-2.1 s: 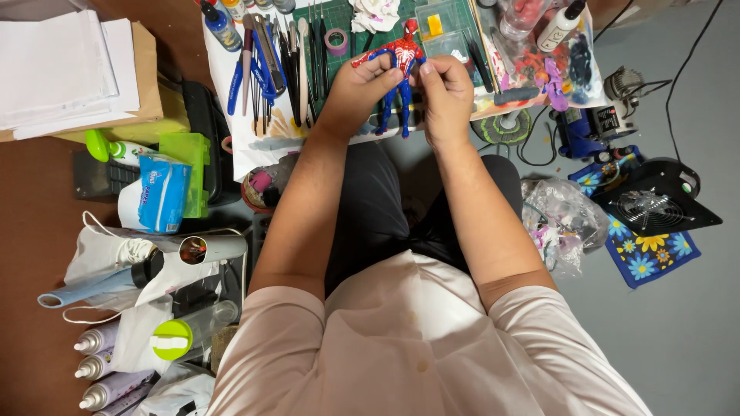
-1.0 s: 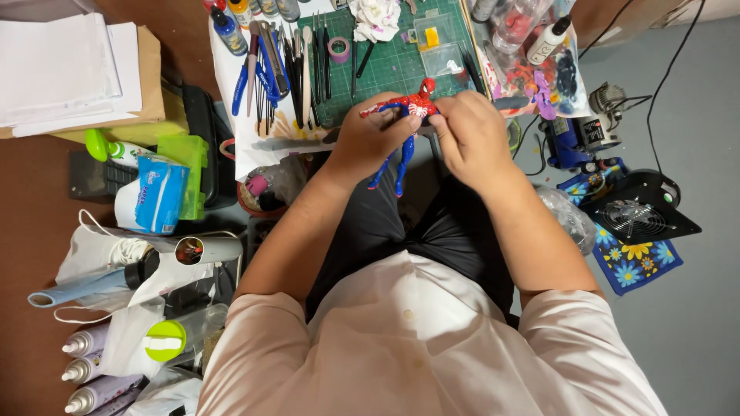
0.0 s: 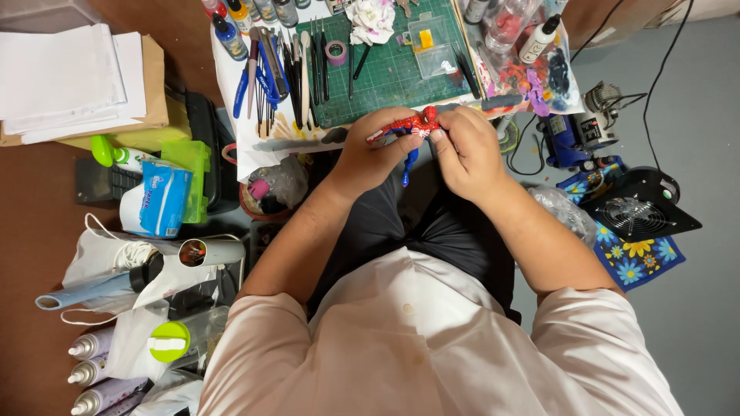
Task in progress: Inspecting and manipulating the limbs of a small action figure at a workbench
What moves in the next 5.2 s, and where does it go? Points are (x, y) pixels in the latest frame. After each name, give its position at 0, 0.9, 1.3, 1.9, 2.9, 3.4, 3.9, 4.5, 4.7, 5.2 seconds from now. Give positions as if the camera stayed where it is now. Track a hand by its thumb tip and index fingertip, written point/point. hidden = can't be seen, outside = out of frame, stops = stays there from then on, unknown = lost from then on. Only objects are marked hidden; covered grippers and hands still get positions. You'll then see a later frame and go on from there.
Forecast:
red and blue Spider-Man action figure: (416, 134) (417, 148) (412, 143) (415, 137) (425, 154) (429, 159) (432, 156) (427, 164) (431, 169) (426, 166)
left hand: (427, 137)/(420, 113) (419, 131)/(422, 132) (413, 121)/(420, 140) (418, 127)/(418, 122) (426, 143)/(430, 136) (430, 150)/(427, 137) (440, 157)/(433, 141) (433, 170)/(439, 148) stops
right hand: (435, 130)/(434, 124) (439, 133)/(433, 122) (440, 130)/(437, 113) (438, 141)/(441, 126) (449, 141)/(446, 132) (455, 142)/(446, 146) (446, 149)/(447, 148) (440, 171)/(441, 160) (438, 178)/(442, 165) (439, 177)/(441, 167)

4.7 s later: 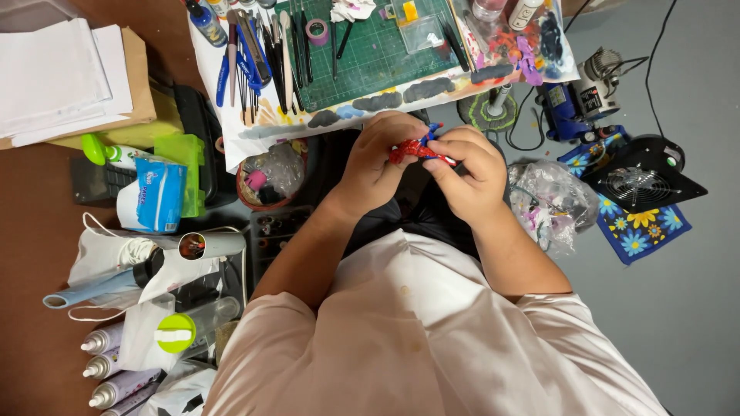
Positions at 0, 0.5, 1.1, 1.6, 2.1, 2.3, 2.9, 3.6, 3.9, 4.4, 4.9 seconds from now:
red and blue Spider-Man action figure: (419, 148) (414, 146) (415, 158) (417, 160) (418, 170) (413, 163) (417, 154) (422, 150) (431, 160) stops
left hand: (419, 153)/(423, 132) (417, 149)/(422, 129) (420, 147)/(422, 139) (421, 148)/(422, 135) (425, 160)/(419, 152) (417, 151)/(413, 149) (423, 146)/(414, 138) (435, 169)/(428, 154) (430, 172)/(439, 173) (425, 163)/(442, 166) (432, 173)/(445, 180)
right hand: (426, 157)/(430, 143) (430, 156)/(431, 146) (435, 154)/(441, 140) (437, 149)/(439, 139) (447, 148)/(444, 148) (448, 154)/(450, 145) (437, 151)/(444, 145) (443, 153)/(445, 142) (448, 156)/(444, 150) stops

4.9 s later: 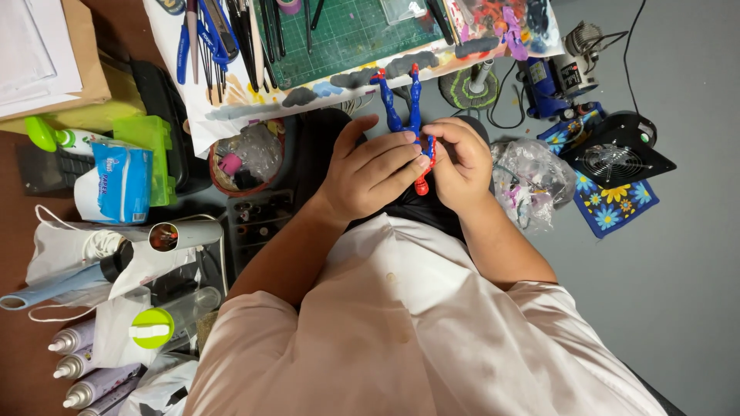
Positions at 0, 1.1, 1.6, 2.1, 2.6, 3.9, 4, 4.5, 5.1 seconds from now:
red and blue Spider-Man action figure: (413, 141) (418, 152) (419, 152) (418, 153) (430, 164) (382, 93) (370, 92) outside outside
left hand: (420, 155)/(434, 162) (421, 178)/(433, 180) (421, 178)/(434, 180) (418, 176)/(437, 186) (435, 199)/(436, 201) (380, 121)/(359, 74) (379, 110)/(356, 70) outside outside
right hand: (434, 139)/(427, 129) (433, 150)/(429, 139) (433, 152)/(430, 140) (432, 152)/(426, 139) (431, 163)/(427, 134) (412, 117)/(416, 99) (394, 122)/(398, 102) (391, 142)/(392, 124) (370, 161)/(366, 150)

